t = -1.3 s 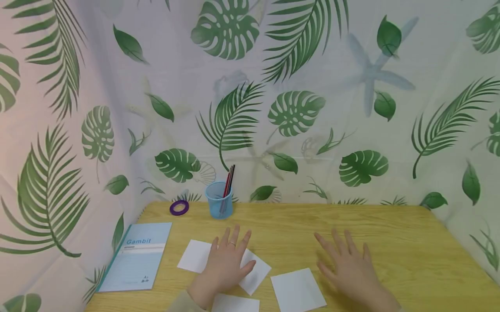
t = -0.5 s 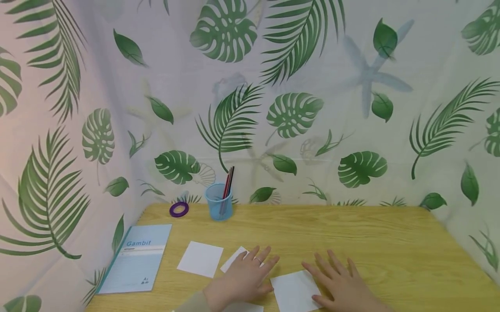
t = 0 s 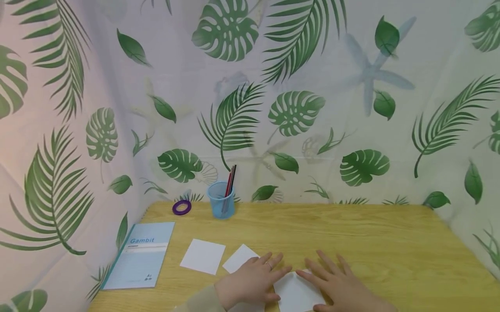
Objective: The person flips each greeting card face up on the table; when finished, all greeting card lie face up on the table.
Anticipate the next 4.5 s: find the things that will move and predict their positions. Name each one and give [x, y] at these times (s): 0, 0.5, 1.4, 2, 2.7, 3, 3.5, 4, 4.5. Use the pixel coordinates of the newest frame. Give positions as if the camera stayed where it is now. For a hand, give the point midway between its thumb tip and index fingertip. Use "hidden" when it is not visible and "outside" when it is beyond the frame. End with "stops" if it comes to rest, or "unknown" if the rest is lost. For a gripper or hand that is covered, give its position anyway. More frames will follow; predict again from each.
plum blossom greeting card: [298, 293] [299, 292] [299, 290] [298, 286] [297, 282] [297, 279] [301, 275] [303, 267] [306, 257]
left hand: [291, 274] [289, 279] [292, 283] [294, 285] [294, 280] [294, 277] [293, 270] [295, 261] [293, 247]
right hand: [306, 278] [312, 283] [313, 282] [314, 279] [315, 278] [315, 274] [319, 263] [323, 253] [329, 243]

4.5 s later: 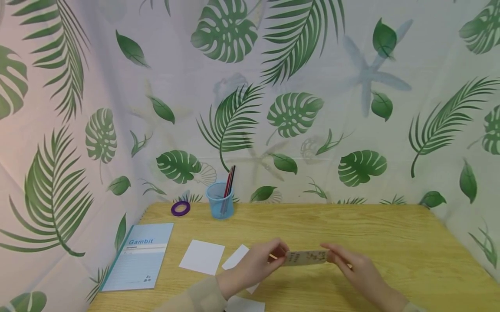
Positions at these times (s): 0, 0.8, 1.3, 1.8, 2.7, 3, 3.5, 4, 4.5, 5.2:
plum blossom greeting card: [305, 257] [305, 247] [308, 240] [308, 234] [314, 230] [312, 229] stops
left hand: [292, 248] [290, 231] [290, 224] [291, 220] [297, 221] [299, 223] [300, 224] stops
right hand: [327, 243] [329, 231] [331, 225] [330, 220] [333, 222] [329, 224] [327, 226] [327, 225] stops

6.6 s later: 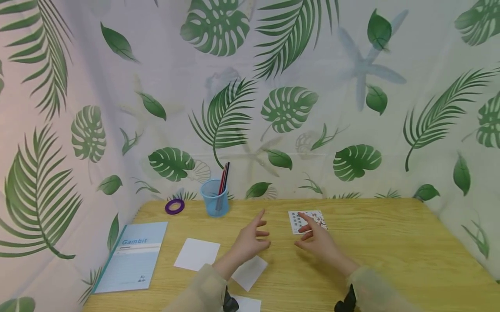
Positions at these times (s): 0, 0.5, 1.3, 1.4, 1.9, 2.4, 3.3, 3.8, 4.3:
sunflower greeting card: [248, 269] [248, 269] [248, 269] [248, 269] [248, 269] [236, 263] [229, 263] stops
left hand: [275, 219] [258, 224] [240, 231] [240, 234] [239, 240] [241, 246] [242, 244] [239, 241] [238, 244]
right hand: [301, 221] [290, 227] [267, 244] [263, 246] [263, 261] [258, 264] [257, 264] [258, 262] [259, 258]

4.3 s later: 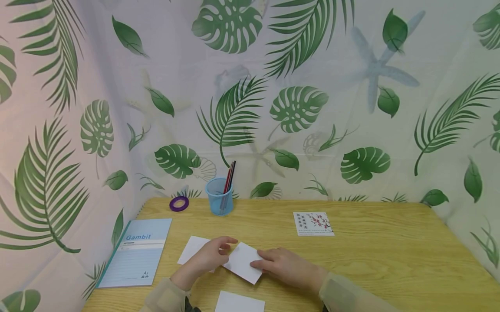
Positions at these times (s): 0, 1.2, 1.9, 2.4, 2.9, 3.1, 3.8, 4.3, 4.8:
sunflower greeting card: [245, 263] [245, 259] [250, 254] [254, 247] [255, 241] [257, 238] [262, 233] [267, 231] [270, 231]
left hand: [242, 243] [249, 248] [249, 239] [243, 232] [242, 229] [242, 225] [250, 223] [254, 224] [258, 224]
right hand: [264, 259] [268, 252] [273, 247] [275, 239] [279, 228] [281, 226] [287, 222] [289, 225] [292, 226]

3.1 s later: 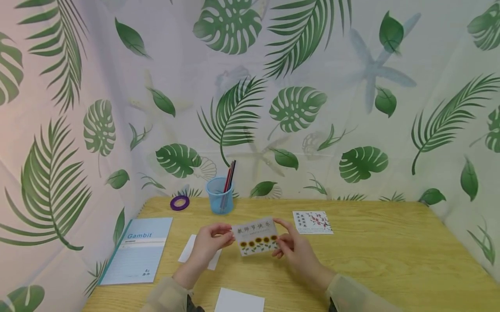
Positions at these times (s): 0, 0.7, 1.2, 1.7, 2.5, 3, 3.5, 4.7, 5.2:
sunflower greeting card: [256, 237] [262, 231] [267, 229] [269, 229] [274, 227] [275, 225] stops
left hand: [242, 224] [249, 222] [254, 223] [258, 223] [263, 224] [266, 225] stops
right hand: [281, 224] [286, 221] [288, 223] [291, 225] [295, 226] stops

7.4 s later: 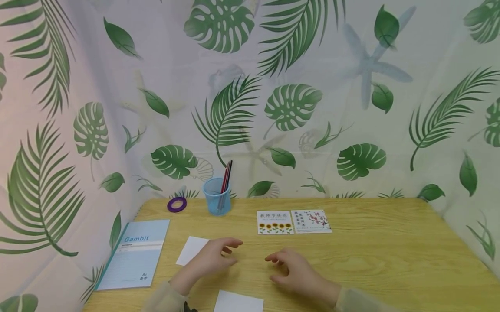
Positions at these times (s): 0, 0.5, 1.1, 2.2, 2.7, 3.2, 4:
left hand: [250, 244] [240, 259] [235, 273] [233, 286] [233, 285] [233, 282] [238, 278]
right hand: [274, 259] [264, 278] [260, 295] [259, 302] [260, 301] [261, 297] [260, 285]

